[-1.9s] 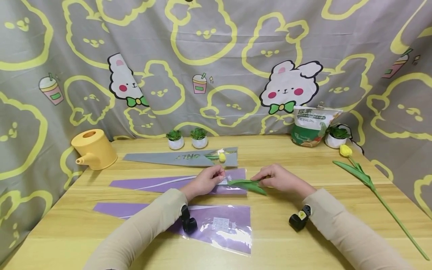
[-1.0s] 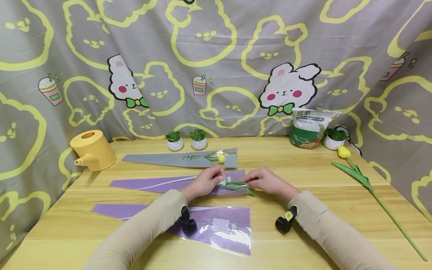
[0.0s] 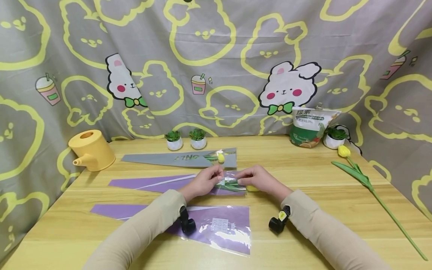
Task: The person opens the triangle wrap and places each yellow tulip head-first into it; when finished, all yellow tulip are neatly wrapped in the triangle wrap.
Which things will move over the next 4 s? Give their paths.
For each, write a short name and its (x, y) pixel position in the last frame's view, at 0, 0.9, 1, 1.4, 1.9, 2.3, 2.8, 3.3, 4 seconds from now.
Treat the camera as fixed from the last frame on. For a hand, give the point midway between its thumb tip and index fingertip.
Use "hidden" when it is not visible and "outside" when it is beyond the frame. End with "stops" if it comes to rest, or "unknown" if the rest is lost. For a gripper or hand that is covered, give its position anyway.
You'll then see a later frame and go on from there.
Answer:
right hand: (236, 181) (249, 185) (248, 185) (248, 182) (243, 181) (237, 182) (236, 181) (239, 180) (231, 180)

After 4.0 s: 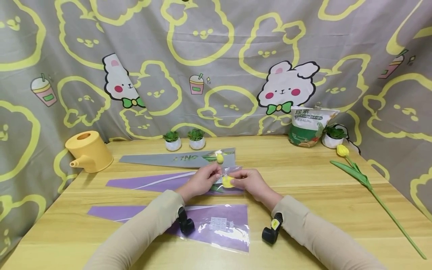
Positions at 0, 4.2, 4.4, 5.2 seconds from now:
yellow tulip with green leaves: (218, 184) (201, 182) stops
yellow tulip with green leaves: (370, 189) hidden hidden (324, 172)
purple triangular flower wrap: (192, 218) (173, 211) stops
left hand: (221, 177) (225, 214) stops

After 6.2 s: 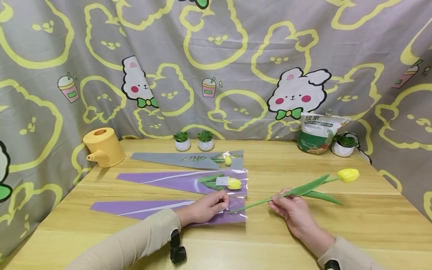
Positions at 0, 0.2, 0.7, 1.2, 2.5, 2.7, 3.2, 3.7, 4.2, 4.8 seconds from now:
yellow tulip with green leaves: (289, 194) (282, 195) (271, 199) (268, 200) (274, 216) (273, 215) (275, 217) (267, 213) (257, 212) (249, 212)
right hand: (278, 200) (270, 201) (257, 203) (252, 209) (270, 215) (269, 218) (269, 221) (261, 217) (254, 215) (247, 216)

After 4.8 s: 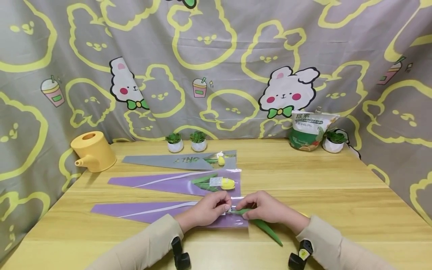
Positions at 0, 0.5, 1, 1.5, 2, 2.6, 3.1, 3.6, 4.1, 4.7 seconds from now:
yellow tulip with green leaves: (242, 212) (242, 213) (242, 213) (243, 215) (241, 215) (234, 213) (229, 215) (225, 215) stops
right hand: (240, 216) (256, 208) (261, 224) (262, 219) (262, 217) (252, 214) (244, 214) (239, 215) (245, 214) (250, 217)

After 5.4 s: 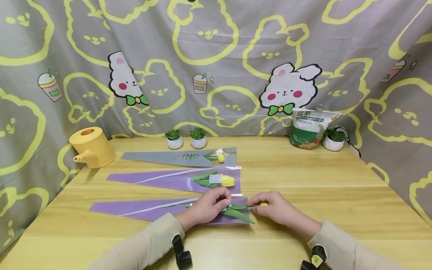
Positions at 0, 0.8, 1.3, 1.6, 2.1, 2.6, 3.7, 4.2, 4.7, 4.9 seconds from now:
yellow tulip with green leaves: (224, 211) (225, 209) (225, 209) (224, 210) (222, 209) (221, 209) (220, 209) (217, 209) stops
right hand: (250, 209) (248, 206) (247, 206) (241, 206) (237, 207) (246, 210) (244, 205) (238, 205) (235, 206) (234, 206)

